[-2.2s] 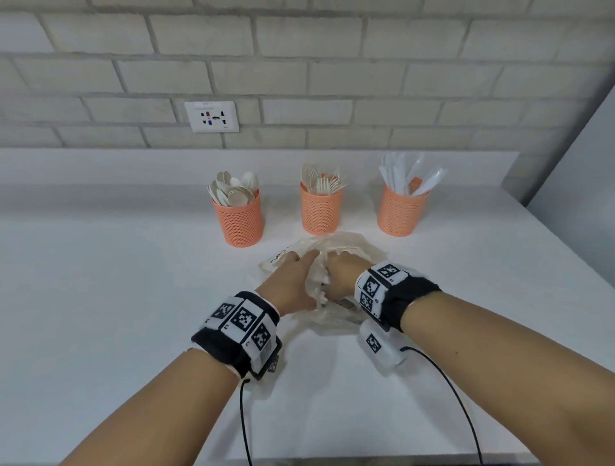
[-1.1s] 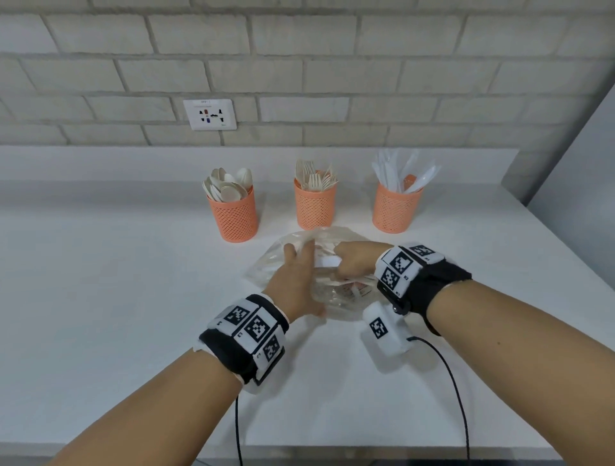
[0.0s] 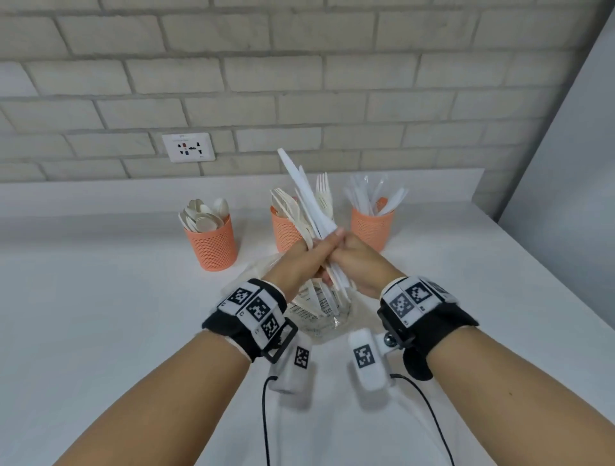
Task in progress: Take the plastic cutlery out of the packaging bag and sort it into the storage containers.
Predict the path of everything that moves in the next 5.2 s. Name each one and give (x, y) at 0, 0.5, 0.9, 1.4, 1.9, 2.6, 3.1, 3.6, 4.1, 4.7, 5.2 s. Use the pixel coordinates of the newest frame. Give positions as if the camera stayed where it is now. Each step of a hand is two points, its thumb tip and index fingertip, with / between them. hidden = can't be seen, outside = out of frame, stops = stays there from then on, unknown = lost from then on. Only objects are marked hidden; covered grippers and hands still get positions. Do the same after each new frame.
bunch of plastic cutlery, mostly forks: (315, 223) (304, 239) (315, 252) (285, 251) (280, 250) (288, 250) (298, 252) (301, 241) (307, 230) (298, 218) (288, 208)
pair of white plastic knives: hidden hidden hidden (328, 208) (322, 199) (332, 166) (340, 189) (350, 212) (379, 171) (367, 176) (357, 180)
left hand: (343, 229)/(343, 250) (315, 221)/(322, 234) (335, 256)/(333, 269) (302, 250)/(308, 253) (295, 244)/(303, 253) (303, 247)/(308, 256) (317, 244)/(319, 249) (310, 223)/(313, 228) (317, 211)/(325, 211) (311, 213)/(311, 215) (303, 220)/(287, 204)
right hand: (314, 240)/(304, 240) (314, 254)/(323, 278) (321, 189)/(320, 195) (342, 179)/(346, 185) (336, 208)/(341, 218) (326, 201)/(324, 202) (316, 203)/(318, 203) (347, 194)/(339, 195) (377, 167)/(374, 166) (322, 166)/(316, 161) (291, 195)/(302, 179)

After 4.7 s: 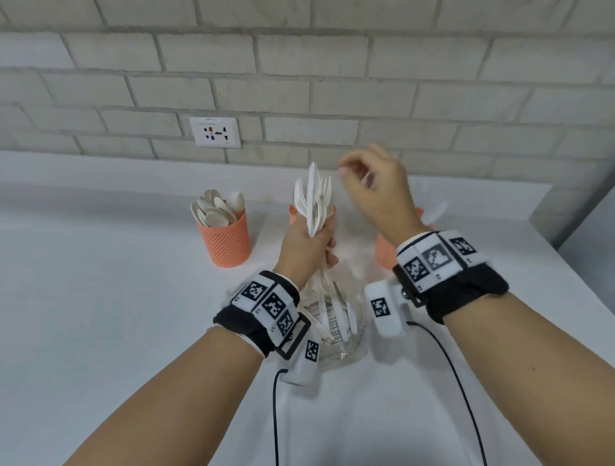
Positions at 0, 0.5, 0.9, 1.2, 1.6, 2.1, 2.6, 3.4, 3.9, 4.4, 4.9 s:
clear plastic packaging bag: (333, 322) (333, 322) (333, 322) (333, 322) (333, 322) (333, 322) (333, 322) (333, 322) (333, 322) (333, 322) (306, 311)
bunch of plastic cutlery, mostly forks: (315, 226) (305, 213) (316, 220) (315, 238) (313, 240) (309, 228) (356, 172) (352, 160) (320, 203) (307, 210) (307, 210)
pair of white plastic knives: (402, 185) (391, 189) stops
white plastic knife: (312, 200) (315, 203) (354, 187) (431, 176) (410, 209) hidden hidden hidden hidden hidden hidden
left hand: (330, 222)/(330, 224) (320, 230)/(304, 208) (339, 242)/(315, 216) (334, 232)/(334, 241) (329, 225)/(340, 231) (315, 205)/(330, 214) (309, 189)/(301, 194) (317, 197)/(305, 189) (311, 197)/(300, 187) (295, 182)/(290, 180) (290, 305)/(306, 271)
right hand: (348, 170)/(342, 163) (308, 201)/(323, 183) (375, 138)/(376, 139) (449, 134)/(446, 132) (421, 208)/(416, 206) (307, 258)/(311, 225) (342, 186)/(346, 186) (333, 162)/(339, 167) (319, 172)/(334, 164) (322, 190)/(322, 193) (320, 312)/(331, 295)

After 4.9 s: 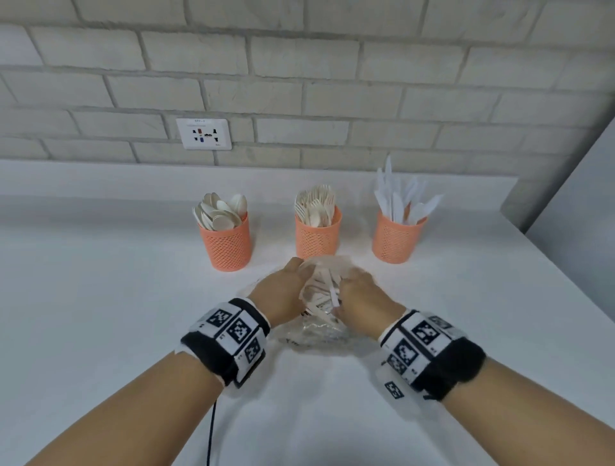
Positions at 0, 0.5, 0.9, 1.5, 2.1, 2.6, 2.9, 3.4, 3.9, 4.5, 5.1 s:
clear plastic packaging bag: (319, 307) (328, 307) (325, 314) (320, 313) (344, 332) stops
bunch of plastic cutlery with spoons: hidden hidden hidden (365, 300) (343, 237) (291, 246) (284, 246) (297, 245) (302, 243) (335, 231) (325, 223)
small bunch of white plastic knives: hidden hidden hidden hidden hidden (318, 235) (336, 225) (343, 249) (354, 243) (377, 237) (445, 169)
left hand: (306, 302)/(316, 268) (304, 301)/(329, 261) (309, 304)/(331, 266) (285, 293)/(296, 268) (342, 237)/(354, 251) (320, 231)/(339, 237) (318, 232)/(333, 236) (330, 242)/(340, 243) (334, 241)/(347, 240) (361, 224)/(375, 235) (350, 216)/(357, 219)
right hand: (335, 307)/(341, 290) (332, 316)/(346, 295) (328, 307)/(338, 308) (383, 324)/(364, 318) (340, 262)/(329, 229) (323, 255)/(315, 236) (339, 248)/(325, 243) (327, 245)/(311, 254) (342, 235)/(324, 238) (356, 231)/(346, 228) (436, 171)/(430, 163)

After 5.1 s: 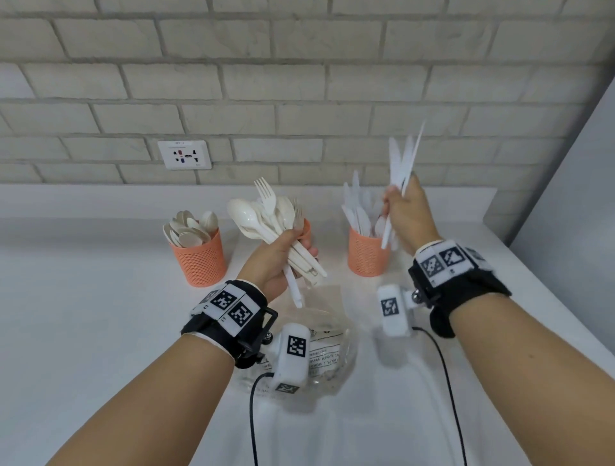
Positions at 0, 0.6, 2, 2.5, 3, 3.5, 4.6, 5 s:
bunch of plastic cutlery with spoons: (281, 238) (281, 228) (291, 230) (285, 232) (287, 229) (287, 228) (275, 235) (259, 237)
small bunch of white plastic knives: (400, 183) (377, 199) (372, 212) stops
white plastic knife: hidden hidden (264, 231) (281, 208) (397, 180) (382, 212) hidden hidden
few cream plastic forks: hidden hidden hidden hidden hidden hidden (299, 233) (317, 211)
left hand: (307, 230)/(310, 234) (306, 218)/(309, 225) (296, 229)/(314, 237) (304, 224)/(305, 231) (305, 224)/(301, 229) (302, 219)/(307, 227) (287, 241)/(297, 225) (269, 241)/(277, 234)
right hand: (391, 184)/(386, 177) (367, 200)/(360, 203) (303, 256)/(295, 246) (308, 228)/(309, 234) (391, 200)/(393, 198) (388, 233)/(384, 229) (283, 227)/(279, 235) (305, 204)/(303, 205)

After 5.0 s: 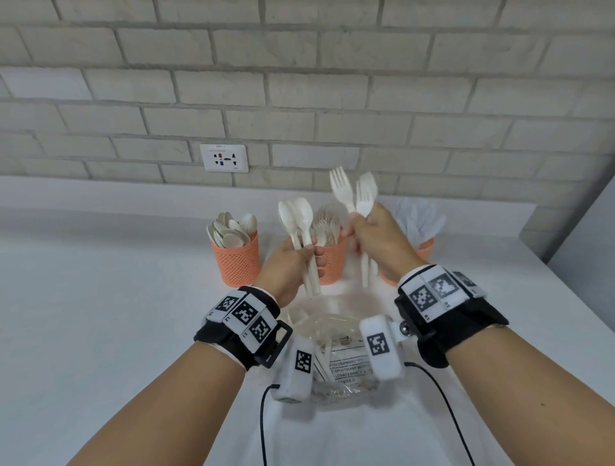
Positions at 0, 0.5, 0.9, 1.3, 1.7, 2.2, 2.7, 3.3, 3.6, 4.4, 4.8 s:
clear plastic packaging bag: (336, 351) (336, 351) (336, 351) (336, 351) (336, 351) (336, 351) (336, 351) (326, 344) (336, 337) (327, 328) (336, 344)
bunch of plastic cutlery with spoons: (304, 242) (279, 226) (274, 226) (271, 226) (281, 212) (246, 215) (243, 224) stops
few cream plastic forks: (359, 219) (358, 184) (337, 217) (327, 226) stops
left hand: (313, 247)/(321, 240) (288, 229)/(295, 224) (280, 227)/(289, 223) (277, 228)/(287, 227) (254, 217)/(242, 199) (247, 246)/(213, 212) (243, 222)/(201, 192) (299, 348)/(316, 326) (299, 326)/(333, 291) (288, 336)/(315, 279) (305, 331)/(308, 297)
right hand: (352, 213)/(349, 214) (348, 181)/(350, 177) (330, 199)/(337, 191) (294, 181)/(299, 176) (272, 192)/(275, 178) (238, 205)/(239, 198) (240, 210)/(241, 199) (312, 344)/(327, 360) (316, 334)/(328, 326) (322, 338)/(325, 332) (379, 344)/(391, 348)

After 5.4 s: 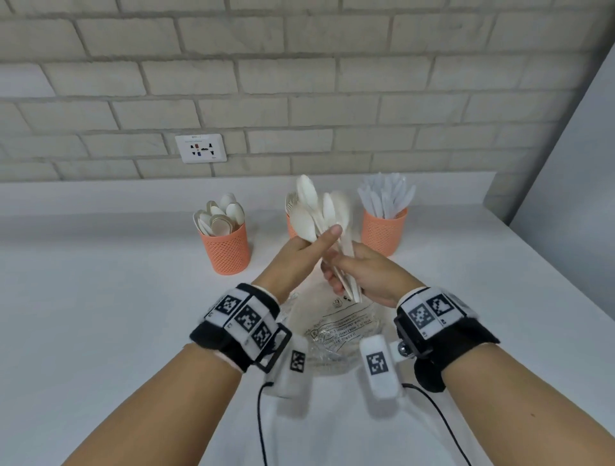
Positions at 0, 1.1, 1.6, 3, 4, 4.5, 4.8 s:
bunch of cream plastic spoons: (327, 235) (326, 221) (298, 228) (213, 227) (251, 205) (241, 189) (229, 177)
left hand: (336, 228)/(342, 246) (329, 214)/(340, 222) (326, 208)/(335, 213) (234, 222)/(232, 228) (277, 235)/(278, 218) (218, 221)/(185, 198) (233, 240)/(206, 211)
right hand: (323, 250)/(321, 262) (324, 232)/(307, 224) (313, 253)/(305, 223) (323, 152)/(316, 149) (217, 216)/(246, 171) (216, 174)/(243, 125) (203, 155)/(226, 118)

